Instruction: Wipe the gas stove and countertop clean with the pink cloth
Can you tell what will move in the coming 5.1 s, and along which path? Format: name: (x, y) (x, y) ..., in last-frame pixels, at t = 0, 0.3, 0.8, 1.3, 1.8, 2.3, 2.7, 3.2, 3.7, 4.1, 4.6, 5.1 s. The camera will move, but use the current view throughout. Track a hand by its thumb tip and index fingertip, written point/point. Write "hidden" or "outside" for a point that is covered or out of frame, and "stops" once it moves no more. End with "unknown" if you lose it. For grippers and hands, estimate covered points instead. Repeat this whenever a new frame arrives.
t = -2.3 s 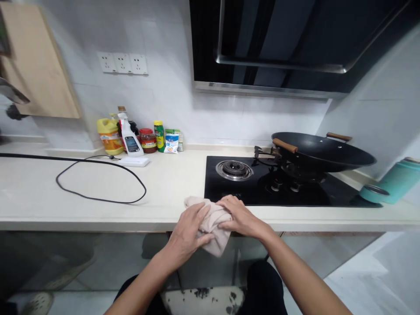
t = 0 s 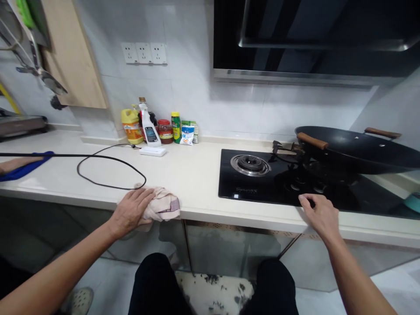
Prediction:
pink cloth: (157, 206) (200, 210) (287, 218) (260, 219) (161, 207) (242, 213) (294, 219) (295, 221) (245, 212) (331, 223) (384, 230) (269, 213)
left hand: (154, 214)/(156, 196) (197, 221)/(197, 201) (301, 224)/(299, 216) (253, 220)/(262, 213) (162, 212)/(161, 196) (239, 216)/(243, 207) (300, 222)/(299, 217) (279, 228)/(289, 218) (222, 192)/(221, 187) (219, 195)/(218, 194) stops
right hand: (302, 198)/(301, 199) (300, 197)/(299, 198) (309, 193)/(299, 197) (307, 196)/(295, 198) (303, 196)/(293, 199) (323, 193)/(304, 194) (342, 206)/(321, 200) (274, 229)/(287, 212) (237, 220)/(236, 209) (319, 230)/(323, 217) (372, 237)/(377, 220) (265, 233)/(261, 210)

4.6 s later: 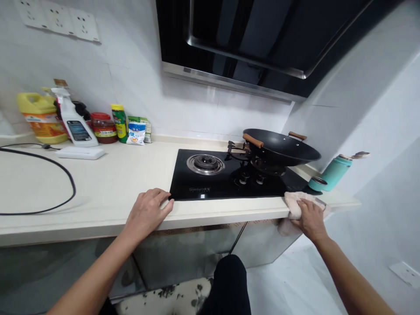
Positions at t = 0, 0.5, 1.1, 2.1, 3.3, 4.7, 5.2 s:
pink cloth: (299, 208) (221, 211) (233, 210) (281, 188) (230, 160) (247, 173) (243, 169)
right hand: (293, 215)/(295, 202) (218, 231)/(214, 209) (237, 228)/(229, 208) (276, 189)/(279, 183) (225, 159)/(230, 153) (245, 172)/(245, 169) (248, 180)/(241, 168)

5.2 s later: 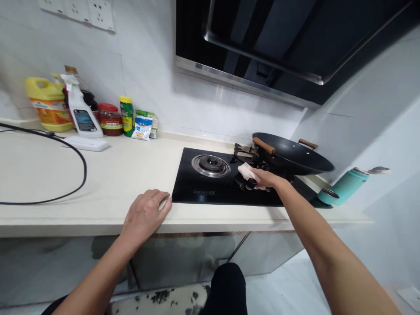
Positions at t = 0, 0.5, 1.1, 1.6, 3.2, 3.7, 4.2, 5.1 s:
pink cloth: (250, 174) (259, 189) (273, 213) (286, 199) (255, 181) (252, 178) (231, 171) (170, 211)
left hand: (169, 201)/(170, 199) (167, 200)/(168, 200) (167, 201)/(168, 199) (167, 201)/(168, 199) (168, 201)/(169, 199) (170, 202)/(171, 200) (169, 201)/(171, 199) (152, 190)/(156, 186)

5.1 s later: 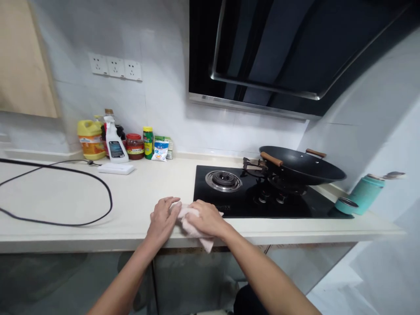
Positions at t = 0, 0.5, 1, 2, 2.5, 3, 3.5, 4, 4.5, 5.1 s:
pink cloth: (194, 223) (240, 207) (190, 212) (320, 221) (240, 220) (234, 218) (217, 209) (247, 208) (281, 210) (283, 212)
left hand: (178, 204)/(180, 200) (177, 207)/(179, 207) (175, 206)/(175, 201) (176, 205)/(177, 205) (178, 206)/(178, 206) (177, 208)/(179, 209) stops
right hand: (187, 215)/(186, 212) (264, 195)/(260, 191) (186, 214)/(190, 204) (321, 220)/(327, 220) (238, 220)/(244, 218) (241, 210)/(241, 214) (212, 213)/(216, 205) (249, 208)/(251, 207) (279, 200)/(282, 200) (273, 196)/(274, 197)

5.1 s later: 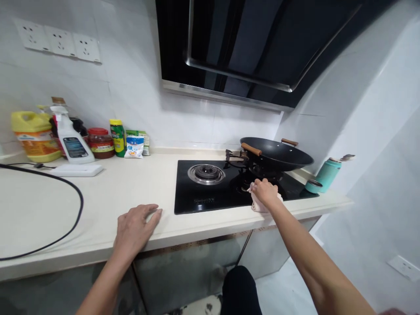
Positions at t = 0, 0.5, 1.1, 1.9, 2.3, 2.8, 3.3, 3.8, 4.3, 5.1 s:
pink cloth: (262, 199) (261, 198) (238, 208) (233, 180) (234, 197) (293, 216) (286, 202) (225, 224) (298, 217) (161, 247)
left hand: (159, 211)/(158, 210) (159, 211)/(158, 210) (160, 212)/(159, 211) (157, 211)/(158, 211) (159, 212)/(158, 212) (160, 212)/(158, 212) (161, 212)/(158, 210) (160, 211)/(158, 211) (161, 212)/(159, 212) (160, 238)/(158, 214)
right hand: (253, 185)/(255, 186) (253, 184)/(250, 185) (226, 199)/(223, 196) (225, 173)/(231, 170) (229, 195)/(225, 188) (282, 206)/(278, 200) (280, 193)/(283, 190) (218, 218)/(215, 208) (289, 206)/(291, 201) (151, 216)/(151, 221)

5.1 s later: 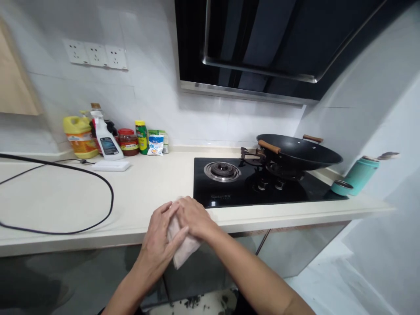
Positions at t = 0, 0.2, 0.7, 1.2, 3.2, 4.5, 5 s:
pink cloth: (183, 235) (190, 228) (199, 212) (243, 191) (213, 159) (236, 214) (169, 201)
left hand: (183, 227)/(180, 205) (187, 237)/(185, 210) (195, 219)/(196, 202) (240, 177)/(233, 177) (215, 160)/(213, 156) (247, 222)/(246, 201) (180, 200)/(181, 189)
right hand: (174, 207)/(174, 211) (202, 191)/(196, 191) (285, 196)/(281, 195) (286, 193)/(283, 194) (280, 199)/(281, 200) stops

